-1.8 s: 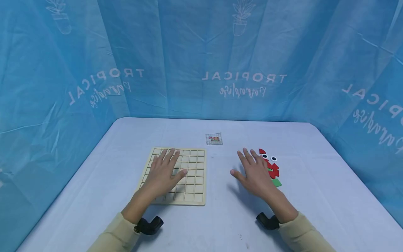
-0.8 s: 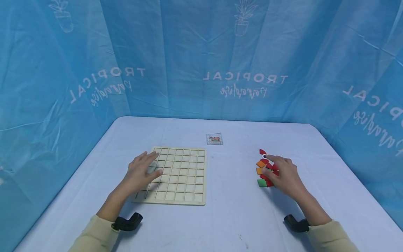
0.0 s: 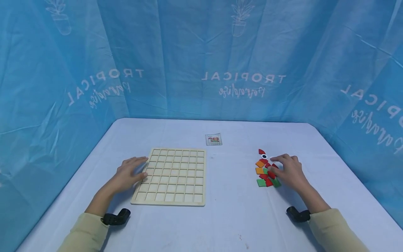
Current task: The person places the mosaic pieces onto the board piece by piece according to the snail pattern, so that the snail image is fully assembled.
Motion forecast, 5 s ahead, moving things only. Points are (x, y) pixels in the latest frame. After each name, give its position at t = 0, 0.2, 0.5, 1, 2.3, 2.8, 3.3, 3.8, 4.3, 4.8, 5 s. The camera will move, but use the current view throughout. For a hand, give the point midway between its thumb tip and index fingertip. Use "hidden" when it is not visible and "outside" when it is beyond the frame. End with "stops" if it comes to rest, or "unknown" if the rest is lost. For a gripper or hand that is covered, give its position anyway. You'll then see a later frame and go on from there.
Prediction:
wooden grid board: (173, 175) (173, 175) (173, 175) (173, 175) (204, 181) (209, 181) (209, 181) (210, 181) stops
red quarter-circle tile: (268, 166) (268, 166) (268, 166) (268, 166) (268, 166) (268, 166) (269, 164) (268, 162) (247, 159) (225, 165) (222, 165)
left hand: (144, 165) (143, 165) (143, 165) (142, 166) (171, 171) (175, 173) (176, 172) (177, 173) (180, 174) unknown
right hand: (265, 164) (265, 164) (264, 164) (263, 165) (265, 163) (264, 165) (264, 165) (263, 163) (242, 160) (220, 165) (216, 165)

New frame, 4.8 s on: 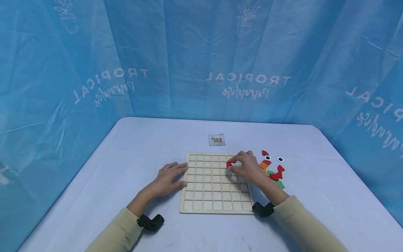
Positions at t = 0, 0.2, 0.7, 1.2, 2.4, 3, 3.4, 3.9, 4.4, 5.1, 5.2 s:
right hand: (223, 165) (220, 166) (226, 169) (225, 172) (231, 168) (260, 165) (273, 170) (270, 176) (269, 177) (263, 175) (262, 174)

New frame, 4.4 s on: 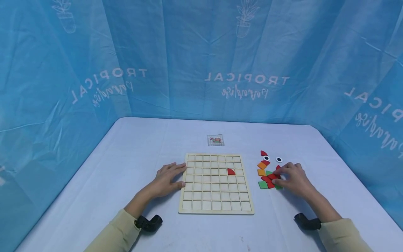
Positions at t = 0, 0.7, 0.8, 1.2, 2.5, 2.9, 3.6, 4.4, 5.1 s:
red quarter-circle tile: (273, 177) (270, 176) (268, 174) (247, 174) (232, 179) stops
yellow-orange square tile: (261, 172) (261, 172) (261, 172) (261, 172) (261, 172) (261, 172) (259, 172) (235, 166) (223, 169)
right hand: (268, 178) (262, 175) (260, 175) (239, 173) (239, 170) (251, 171) (254, 172) (230, 167) (218, 169)

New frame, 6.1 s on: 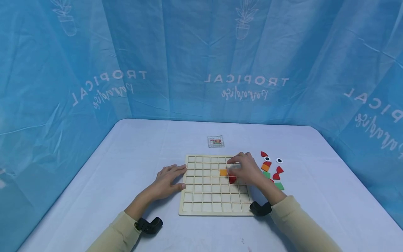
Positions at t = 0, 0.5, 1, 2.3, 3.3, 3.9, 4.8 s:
orange square tile: (265, 167) (265, 167) (262, 168) (248, 167) (224, 178) stops
right hand: (223, 167) (254, 165) (256, 169) (243, 167) (219, 179) (218, 180) (228, 174)

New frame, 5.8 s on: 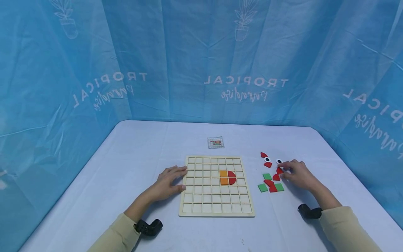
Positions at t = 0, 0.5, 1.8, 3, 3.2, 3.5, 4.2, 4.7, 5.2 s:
red quarter-circle tile: (280, 171) (280, 172) (229, 164) (216, 173) stops
right hand: (273, 171) (274, 172) (225, 165) (211, 173) (211, 174) (211, 175) (236, 165) (266, 174) (270, 179)

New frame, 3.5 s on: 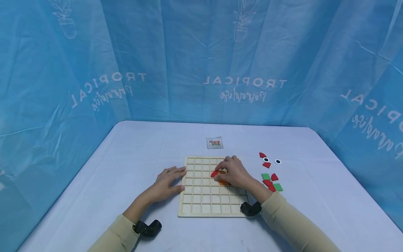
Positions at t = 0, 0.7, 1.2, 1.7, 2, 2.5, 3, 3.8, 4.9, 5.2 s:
red quarter-circle tile: (275, 178) hidden hidden (274, 177) (273, 176) (273, 176) (264, 169) (217, 178) (215, 181) (215, 181)
right hand: (210, 175) (235, 165) (265, 174) (268, 179) (266, 177) (269, 177) (260, 171) (214, 179) (215, 177) (235, 173)

